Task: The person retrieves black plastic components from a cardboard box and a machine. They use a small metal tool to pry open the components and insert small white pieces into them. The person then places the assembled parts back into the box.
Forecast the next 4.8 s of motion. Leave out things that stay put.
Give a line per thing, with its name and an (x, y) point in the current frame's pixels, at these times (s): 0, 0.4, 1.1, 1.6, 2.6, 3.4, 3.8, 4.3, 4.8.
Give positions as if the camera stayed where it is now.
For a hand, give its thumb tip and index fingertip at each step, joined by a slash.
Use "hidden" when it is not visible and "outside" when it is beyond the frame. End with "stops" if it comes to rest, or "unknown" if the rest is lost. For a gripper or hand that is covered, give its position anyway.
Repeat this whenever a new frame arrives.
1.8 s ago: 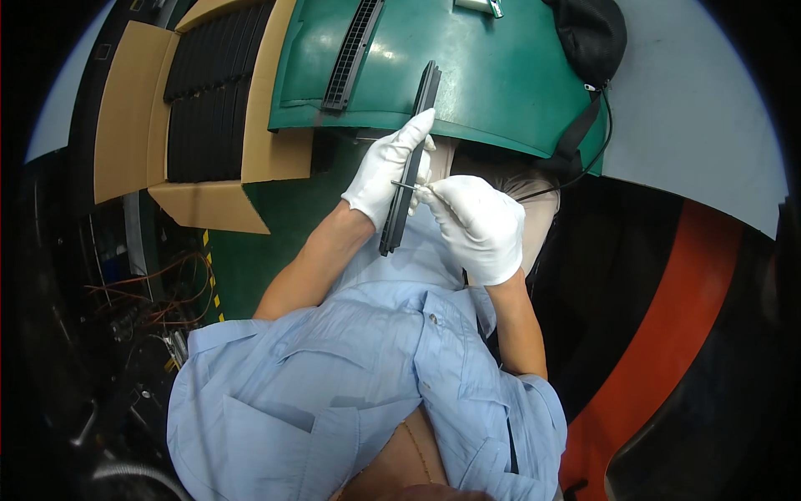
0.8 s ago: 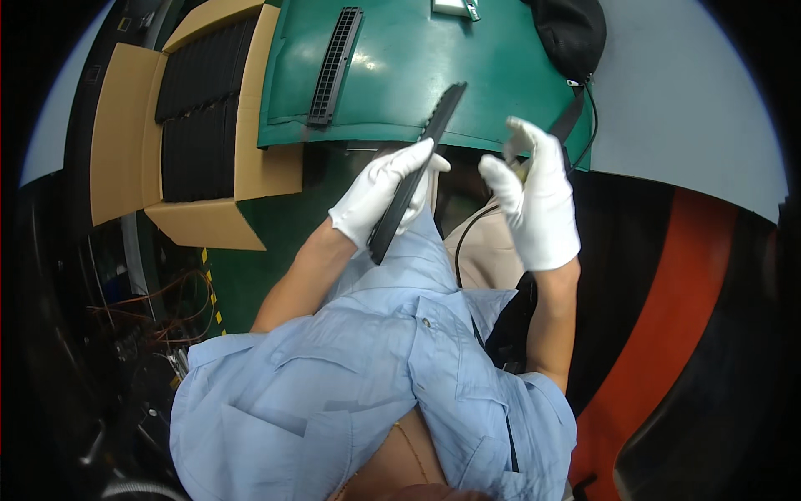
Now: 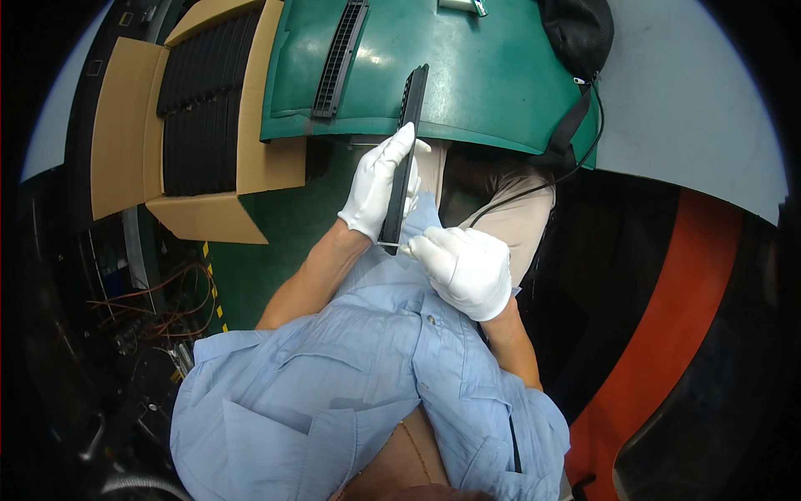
black plastic grille strip: (404, 160) (401, 160) (412, 231) (434, 212) (428, 221) (448, 216) (414, 130) (407, 154) (399, 150)
small yellow-handled metal tool: (432, 252) (436, 245) (486, 200) (511, 173) (480, 245) (499, 251) (489, 258) (453, 207) (445, 256)
left hand: (403, 127)/(427, 153) (387, 124)/(423, 157) (389, 209)/(408, 257) (410, 199)/(425, 214) (406, 160)/(432, 229) (503, 238)/(500, 129) (384, 77)/(372, 65) (426, 99)/(443, 113) (404, 93)/(429, 118)
right hand: (425, 255)/(418, 243) (423, 245)/(421, 239) (463, 195)/(470, 191) (463, 158)/(471, 136) (469, 250)/(457, 233) (446, 237)/(466, 237) (434, 214)/(452, 189) (427, 207)/(432, 197) (424, 253)/(421, 245)

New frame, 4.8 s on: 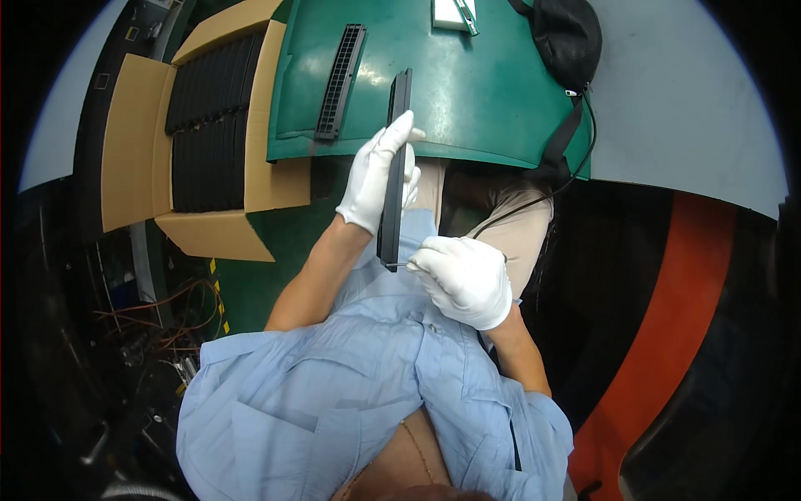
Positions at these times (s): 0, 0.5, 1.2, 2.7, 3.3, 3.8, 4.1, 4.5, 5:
black plastic grille strip: (396, 172) (407, 224) (416, 229) (409, 233) (328, 191) (348, 193) (356, 192) (399, 192) (425, 182)
small yellow-handled metal tool: (438, 269) (460, 222) (510, 170) (469, 217) (459, 89) stops
left hand: (398, 117)/(423, 140) (395, 173)/(408, 220) (404, 204)/(419, 226) (367, 170)/(418, 236) (244, 111)/(247, 164) (269, 104)/(267, 150) (260, 96)/(255, 140) (301, 80)/(296, 99) (351, 110)/(327, 99)
right hand: (422, 268)/(418, 261) (442, 224)/(438, 216) (484, 156)/(488, 148) (450, 221)/(442, 209) (424, 90)/(426, 77) (378, 236)/(379, 233) (395, 243)/(396, 239) (417, 229)/(421, 226) (435, 219)/(439, 220)

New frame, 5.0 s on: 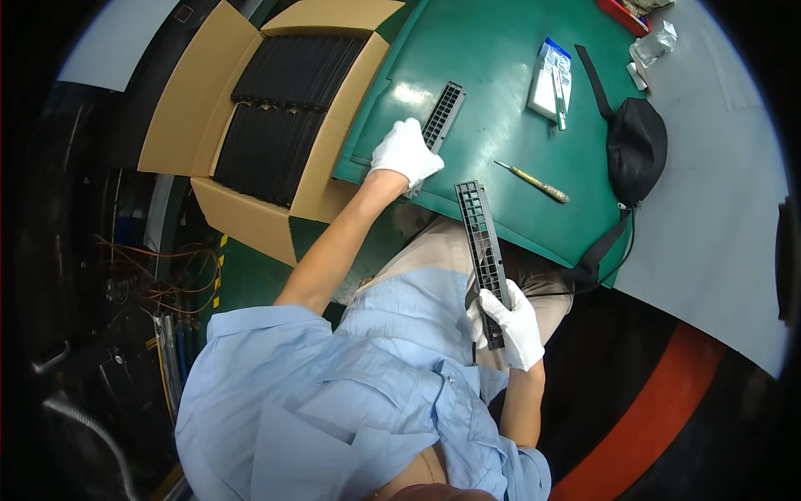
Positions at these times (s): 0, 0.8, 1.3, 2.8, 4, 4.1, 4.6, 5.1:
black plastic grille strip: (483, 257) (502, 254) (496, 257) (458, 204) (218, 133) (221, 131) (229, 131) hidden
black plastic grille strip: (433, 135) (446, 226) (455, 191) (448, 206) (213, 133) (216, 131) (224, 131) hidden
left hand: (432, 159)/(412, 138) (435, 239)/(429, 243) (431, 242)/(434, 207) (476, 233)/(446, 199) (214, 138)/(214, 133) (217, 136)/(217, 131) (228, 137)/(225, 127) (241, 126)/(227, 129)
right hand: (482, 293)/(484, 293) (497, 288)/(493, 289) (523, 274)/(486, 283) (442, 258)/(475, 231) (423, 283)/(429, 251) (420, 284)/(426, 253) (418, 285)/(429, 258) (422, 287)/(428, 260)

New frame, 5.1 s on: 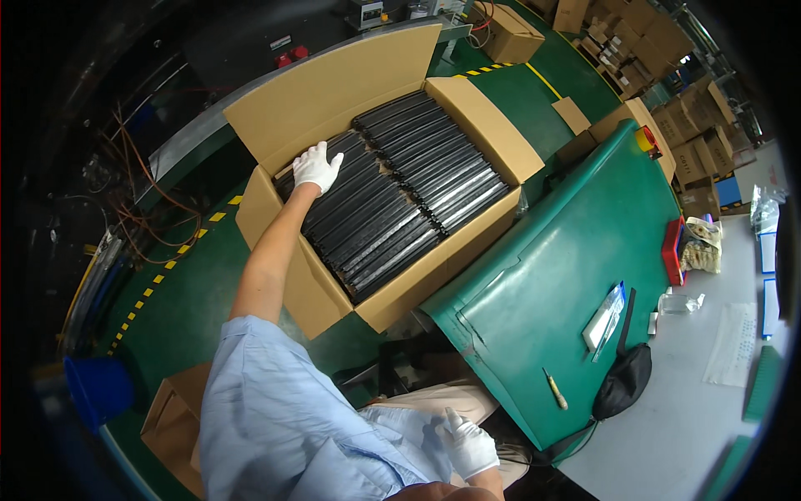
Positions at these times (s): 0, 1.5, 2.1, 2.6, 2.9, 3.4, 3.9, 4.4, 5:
left hand: (340, 155)/(322, 143) (479, 132)/(470, 112) unknown
right hand: (440, 433)/(451, 412) outside unknown

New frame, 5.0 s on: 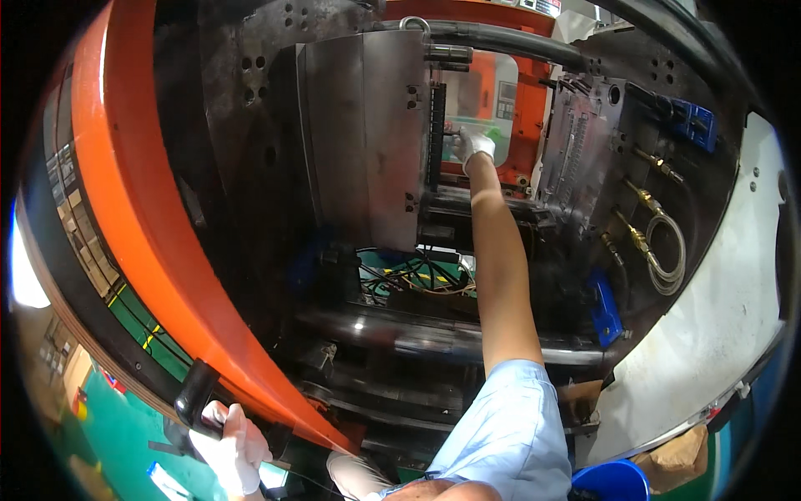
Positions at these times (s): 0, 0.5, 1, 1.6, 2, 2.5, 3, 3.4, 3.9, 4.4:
orange sliding machine door with window: (113, 244) (112, 251) (193, 308) (168, 263) (129, 246) (107, 256) (93, 333) (91, 382) (144, 246) (391, 278)
black plastic sprue: (453, 133) (467, 72) (537, 367) hidden hidden hidden hidden hidden hidden hidden
black plastic grille strip: (437, 134) (437, 134) (437, 134) (437, 134) (437, 134) (428, 139) (465, 149) (461, 143) (535, 187) hidden
black plastic grille strip: hidden hidden hidden hidden hidden hidden (428, 136) (431, 136) (493, 172) (709, 451)
left hand: (231, 410)/(226, 427) (225, 411)/(224, 433) (220, 389)/(226, 417) (240, 395)/(235, 413) (233, 410)/(226, 435) (237, 413)/(230, 430) (238, 406)/(235, 419) (240, 400)/(240, 412) (248, 422)/(253, 428) (528, 495)/(516, 481)
right hand: (455, 124)/(456, 129) (483, 66)/(485, 71) (556, 346)/(544, 345) (533, 345)/(554, 345) (432, 106)/(439, 102) (425, 94)/(438, 90) (438, 96)/(445, 101) (428, 94)/(435, 98) (494, 104)/(500, 122) unknown

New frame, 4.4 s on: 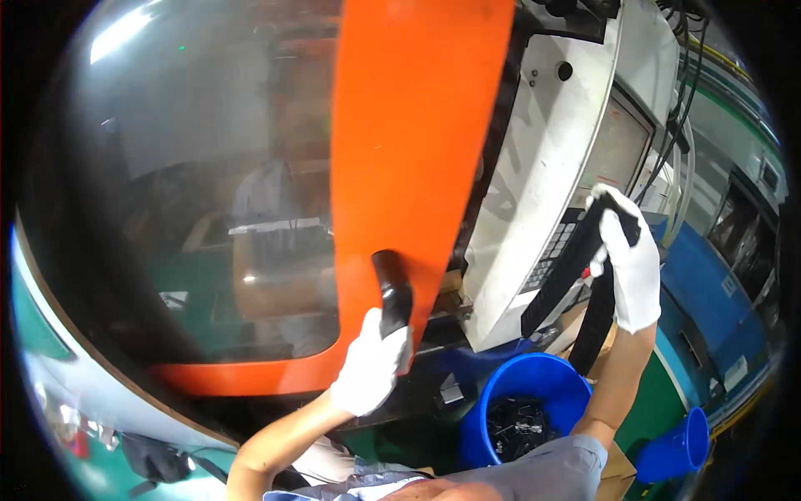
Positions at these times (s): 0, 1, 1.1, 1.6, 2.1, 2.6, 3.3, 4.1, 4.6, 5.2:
orange sliding machine door with window: (257, 194) (216, 327) stops
black plastic grille strip: (602, 301) (446, 417) (371, 412) outside outside stops
black plastic grille strip: (567, 267) (441, 408) (379, 400) outside outside outside outside outside stops
left hand: (404, 331)/(395, 331) (424, 308)/(448, 332) (342, 390)/(355, 375) unknown
right hand: (601, 214)/(598, 192) (470, 381)/(458, 318) (363, 416)/(357, 363) outside outside outside outside outside outside outside

